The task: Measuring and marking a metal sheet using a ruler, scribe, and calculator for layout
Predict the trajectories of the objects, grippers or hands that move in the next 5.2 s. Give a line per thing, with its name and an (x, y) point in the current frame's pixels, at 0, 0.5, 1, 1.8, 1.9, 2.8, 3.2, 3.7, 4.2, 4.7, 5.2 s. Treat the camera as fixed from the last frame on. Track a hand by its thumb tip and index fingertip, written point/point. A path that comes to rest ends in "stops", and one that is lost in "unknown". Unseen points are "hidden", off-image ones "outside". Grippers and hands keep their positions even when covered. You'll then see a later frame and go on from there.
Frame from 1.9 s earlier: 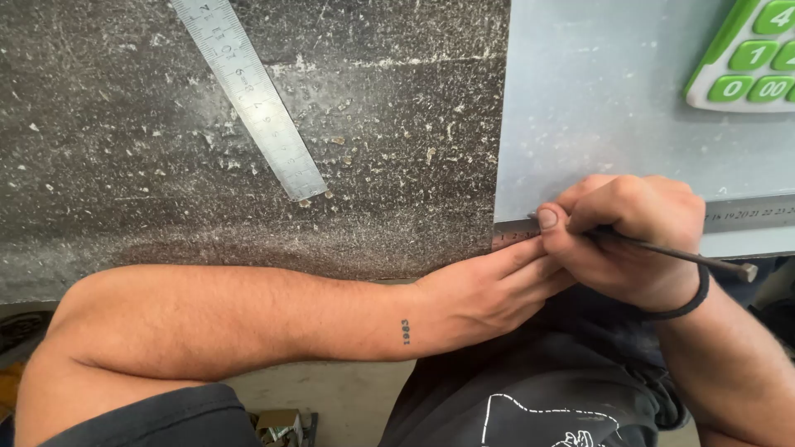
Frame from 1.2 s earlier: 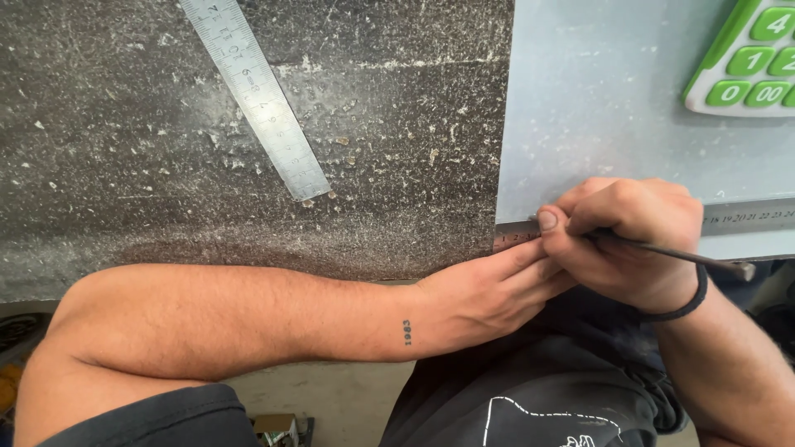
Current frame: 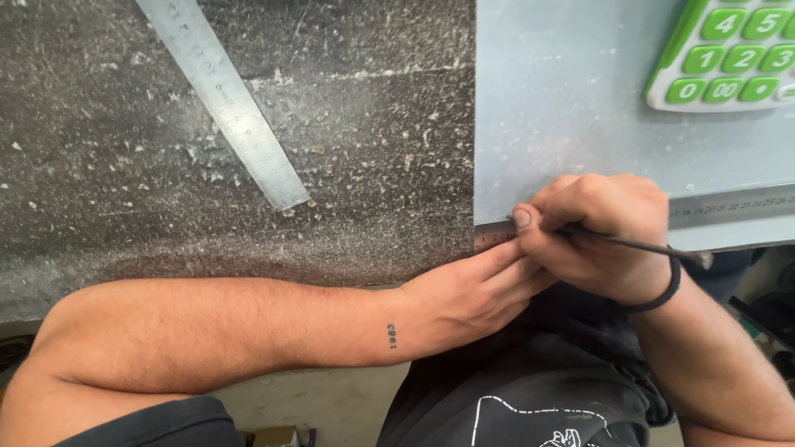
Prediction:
metal scribe (long dark nail): (611, 238) outside outside (617, 208) (620, 214) (614, 220) (617, 219) (620, 221) (619, 226) stops
left hand: (518, 296)/(563, 265) (538, 298)/(540, 271) (541, 306)/(540, 278) (520, 301)/(534, 279) (521, 301)/(531, 279) (520, 297)/(528, 277) (517, 298)/(531, 277) (520, 298)/(530, 277) (519, 297)/(529, 277) (520, 296)/(532, 275) (527, 299)/(541, 273)
right hand: (518, 212)/(549, 227) (789, 197)/(788, 155) outside (547, 204)/(578, 212) (550, 206)/(581, 218) (543, 206)/(578, 221) (545, 204)/(580, 222) (546, 203)/(581, 220) (546, 208)/(577, 226) (546, 203)/(578, 220) (546, 209)/(578, 228)

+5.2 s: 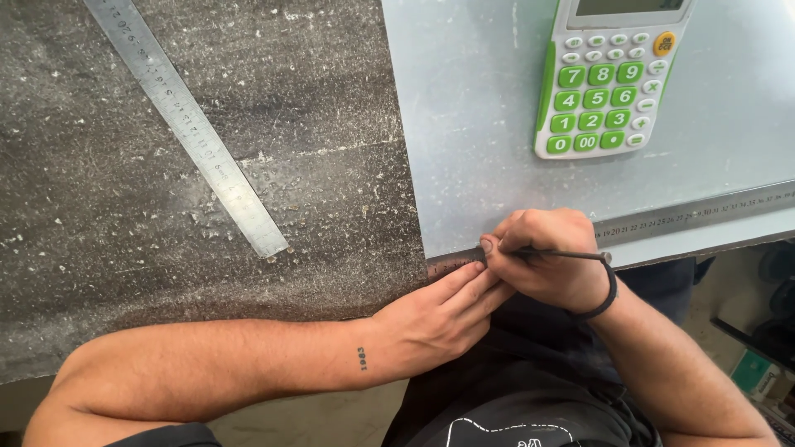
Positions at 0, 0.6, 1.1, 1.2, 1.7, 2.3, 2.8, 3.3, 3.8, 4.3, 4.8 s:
metal scribe (long dark nail): (543, 252) (541, 252) (629, 233) (667, 222) (673, 232) (574, 240) (566, 240) (562, 241) (563, 244) (570, 246) (569, 249)
right hand: (484, 242)/(510, 255) (483, 241)/(508, 250) (600, 229)/(583, 208) (641, 218)/(634, 193) (659, 243)/(681, 186) (512, 236)/(541, 243) (508, 231)/(536, 245) (505, 230)/(532, 245) (503, 229)/(534, 247) stops

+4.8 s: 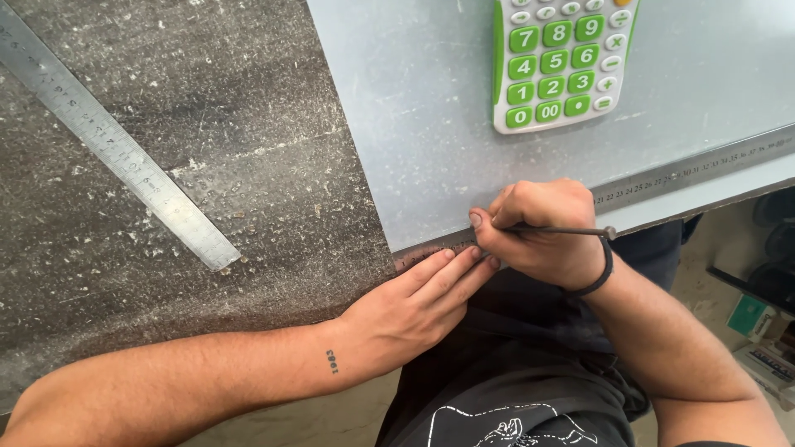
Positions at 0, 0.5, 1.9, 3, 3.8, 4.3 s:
metal scribe (long dark nail): (540, 230) (541, 223) (542, 226) (564, 197) (630, 197) (611, 245)
left hand: (456, 310)/(470, 285) (458, 310)/(467, 286) (459, 309)/(473, 284) (515, 307)/(524, 283) (525, 294)/(552, 269) (511, 298)/(545, 269)
right hand: (472, 213)/(506, 233) (472, 211)/(508, 227) (470, 212)/(506, 228) (490, 201)/(515, 208) (590, 204)/(612, 152) (575, 230)/(573, 229)

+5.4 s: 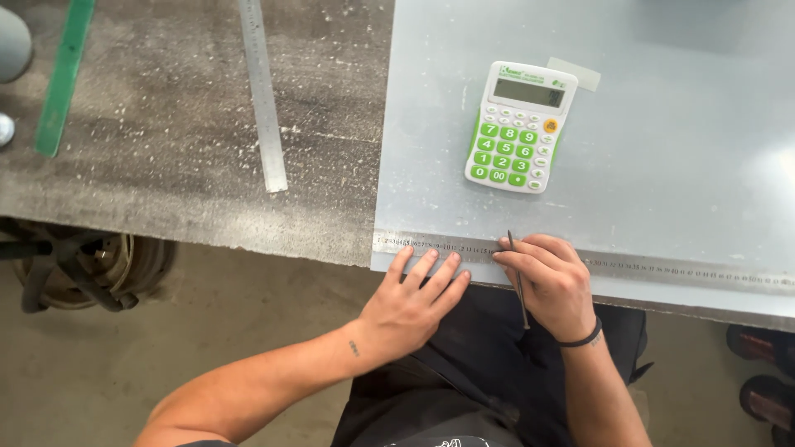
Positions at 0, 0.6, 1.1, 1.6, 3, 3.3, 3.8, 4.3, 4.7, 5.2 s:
metal scribe (long dark nail): (518, 279) (517, 276) (516, 264) (554, 227) (494, 226) (496, 232) stops
left hand: (439, 302)/(470, 275) (470, 290)/(491, 276) (452, 294)/(470, 282) (450, 302)/(464, 287) (444, 305)/(465, 287) (445, 303)/(465, 286) (447, 295)/(473, 275) stops
right hand: (506, 257)/(498, 260) (503, 254)/(499, 255) (503, 245)/(498, 248) (528, 220)/(540, 199) (461, 223)/(475, 229) stops

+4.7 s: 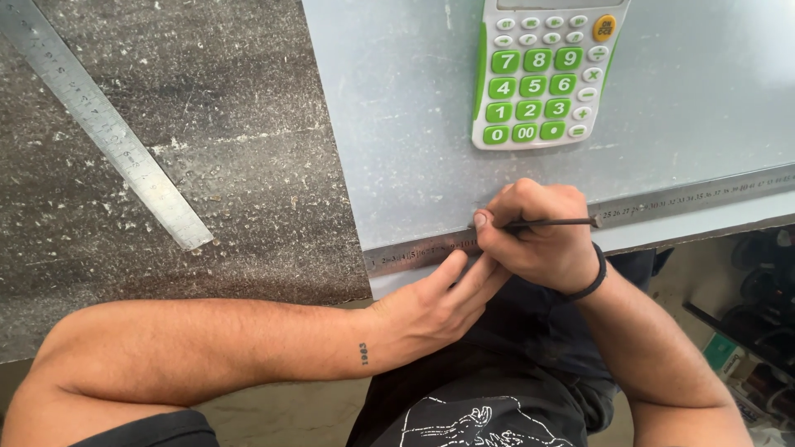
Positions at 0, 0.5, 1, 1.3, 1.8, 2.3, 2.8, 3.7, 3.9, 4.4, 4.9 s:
metal scribe (long dark nail): (534, 223) (534, 222) (540, 237) (540, 233) (543, 229) (541, 230) (541, 233) (614, 212) (592, 211) (652, 227) (575, 207)
left hand: (477, 306)/(505, 268) (476, 305)/(504, 267) (476, 303)/(508, 264) (476, 300)/(508, 261) (476, 299)/(509, 259) (473, 301)/(508, 261) (475, 302)/(508, 263) (479, 307)/(488, 278) (492, 303)/(504, 275) (489, 300)/(499, 276) (491, 300)/(498, 273)
right hand: (479, 214)/(497, 225) (479, 213)/(501, 223) (479, 219)/(506, 235) (479, 218)/(508, 233) (479, 217)/(507, 229) (479, 216)/(506, 230) (479, 219)/(508, 234) (582, 206)/(582, 177) (565, 194)/(565, 172) (629, 225)/(631, 165) (512, 212)/(541, 217)

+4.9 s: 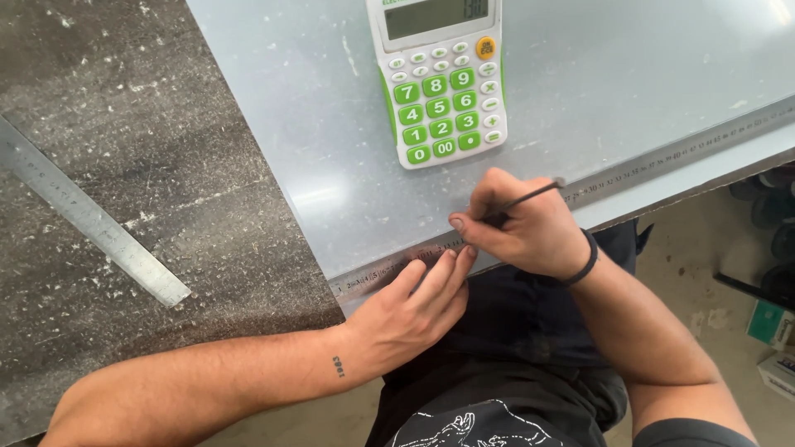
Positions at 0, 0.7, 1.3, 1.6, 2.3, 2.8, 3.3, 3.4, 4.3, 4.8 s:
metal scribe (long dark nail): (509, 205) (490, 212) (493, 214) (500, 213) (502, 219) (504, 213) (513, 207) (521, 211) (557, 210) (551, 196)
right hand: (455, 220)/(481, 219) (439, 219)/(468, 228) (440, 219)/(467, 227) (439, 216)/(468, 226) (441, 218)/(471, 228) (440, 214)/(468, 220) (442, 217)/(469, 215) (461, 207)/(475, 196) (535, 206)/(529, 168) (495, 205)/(496, 209)

